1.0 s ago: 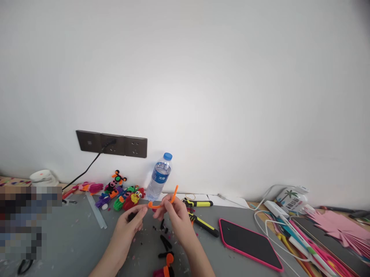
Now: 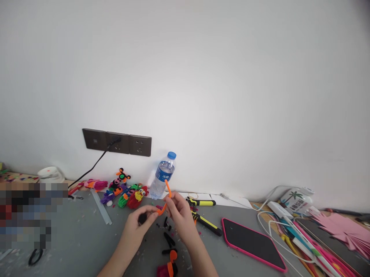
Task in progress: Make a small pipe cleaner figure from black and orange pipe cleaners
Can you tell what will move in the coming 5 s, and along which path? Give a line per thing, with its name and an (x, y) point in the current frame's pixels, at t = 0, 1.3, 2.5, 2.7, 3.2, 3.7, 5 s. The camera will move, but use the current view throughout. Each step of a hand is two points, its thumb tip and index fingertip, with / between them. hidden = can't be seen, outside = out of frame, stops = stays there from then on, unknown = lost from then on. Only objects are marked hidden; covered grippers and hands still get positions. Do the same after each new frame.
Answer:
orange pipe cleaner: (168, 200) (166, 200) (165, 200) (169, 200) (165, 208) (160, 201) (163, 199)
folded black pipe cleaner: (142, 219) (143, 220) (139, 214) (138, 214) (137, 215) stops
left hand: (158, 210)/(159, 214) (161, 213)/(160, 220) (154, 204)/(153, 204) (152, 204)/(152, 201) (153, 205)/(152, 211) (151, 203)/(152, 207) (151, 201)/(147, 215)
right hand: (167, 196)/(165, 205) (166, 197)/(166, 205) (166, 196)/(164, 203) (170, 193)/(166, 201) (165, 196)/(164, 204) (158, 200)/(158, 202) (160, 199)/(159, 202)

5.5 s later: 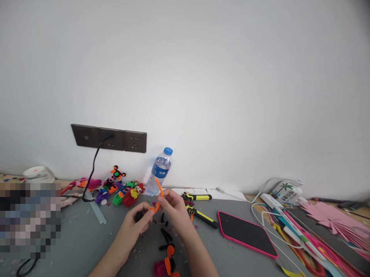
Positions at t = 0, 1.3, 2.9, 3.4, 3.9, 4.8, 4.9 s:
folded black pipe cleaner: (138, 216) (134, 205) (133, 211) (134, 211) (135, 213) stops
bent black pipe cleaner: (166, 235) (166, 216) (149, 201) (150, 202) (152, 203) (156, 207) (156, 206)
left hand: (155, 207)/(151, 219) (143, 206)/(141, 197) (147, 201)/(146, 206) (148, 202)/(146, 208) (150, 202)/(148, 209) (153, 206)/(151, 214) (153, 205)/(150, 213)
right hand: (159, 196)/(159, 201) (164, 223)/(163, 224) (195, 201)/(200, 213) (202, 202)/(206, 215) (178, 209)/(182, 216) (158, 204)/(155, 205) (156, 207)/(153, 204)

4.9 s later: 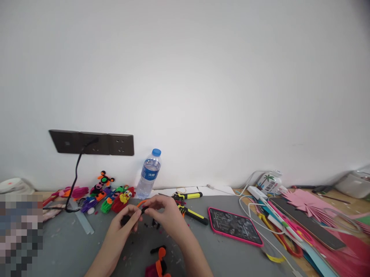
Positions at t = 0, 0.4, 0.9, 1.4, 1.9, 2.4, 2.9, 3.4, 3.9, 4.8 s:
bent black pipe cleaner: (144, 209) (145, 208) (144, 216) (141, 221) (141, 224) (139, 230) (138, 230) (140, 230) (140, 226) (143, 208)
left hand: (142, 209)/(140, 217) (142, 209)/(141, 219) (143, 211)/(144, 222) (142, 212)/(142, 223) (142, 214)/(145, 218) (141, 217)/(134, 230) (141, 218)/(134, 231) (139, 219)/(135, 231) (141, 214)/(135, 228) (142, 211)/(140, 212)
right hand: (146, 210)/(142, 208) (147, 211)/(141, 208) (146, 209)/(141, 207) (142, 210)/(138, 210) (141, 212)/(137, 214) (139, 216)/(139, 217) (138, 216)/(140, 219) (138, 216)/(140, 218) (139, 213)/(140, 215) (147, 202)/(149, 205)

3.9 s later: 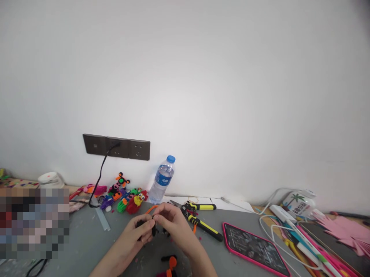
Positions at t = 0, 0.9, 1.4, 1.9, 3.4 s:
bent black pipe cleaner: (154, 229) (156, 212) stops
left hand: (155, 217)/(149, 231) (155, 214)/(153, 216) stops
right hand: (153, 216)/(154, 218) (160, 206)/(161, 210) (157, 209)/(159, 215) (155, 215)/(153, 211) (158, 208)/(157, 207)

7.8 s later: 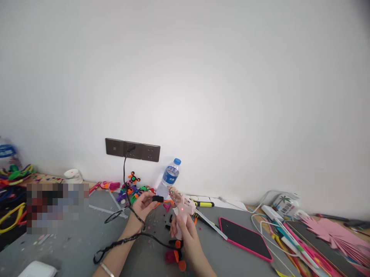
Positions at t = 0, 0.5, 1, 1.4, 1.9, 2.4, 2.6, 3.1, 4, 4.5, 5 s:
pink hot glue gun: (183, 207) (181, 212) (182, 212) (183, 211) (181, 211) (180, 214) (180, 213) (181, 212) (182, 212) (185, 210) (182, 213)
right hand: (179, 215)/(177, 224) (178, 219)/(172, 229) (178, 218)/(171, 228) (179, 218)/(171, 222) (178, 219)/(170, 223) (176, 221)/(170, 227) (176, 221)/(170, 228) (176, 220)/(172, 230) (178, 218)/(176, 233) (180, 215)/(180, 235) (178, 219)/(172, 231)

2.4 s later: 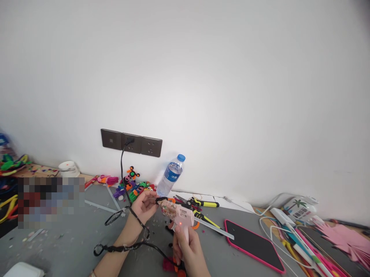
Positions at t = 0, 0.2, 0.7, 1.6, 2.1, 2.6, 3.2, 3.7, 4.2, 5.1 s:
pink hot glue gun: (181, 216) (181, 216) (182, 215) (184, 215) (187, 214) (184, 216) (183, 216) (185, 216) (187, 214) (90, 214)
left hand: (159, 205)/(155, 196) (159, 205)/(155, 196) (158, 204)/(154, 197) (155, 201)/(152, 197) (154, 201)/(149, 197) (156, 203)/(150, 201) (157, 204)/(150, 205) (156, 202)/(148, 202) (155, 201)/(147, 198) (162, 205)/(154, 208)
right hand: (177, 225)/(169, 229) (177, 225)/(169, 231) (177, 224)/(171, 234) (179, 223)/(176, 238) (182, 221)/(180, 240) (179, 225)/(172, 236) (179, 224)/(172, 235) (179, 223)/(175, 237) (181, 220)/(179, 239) (73, 237)/(91, 204)

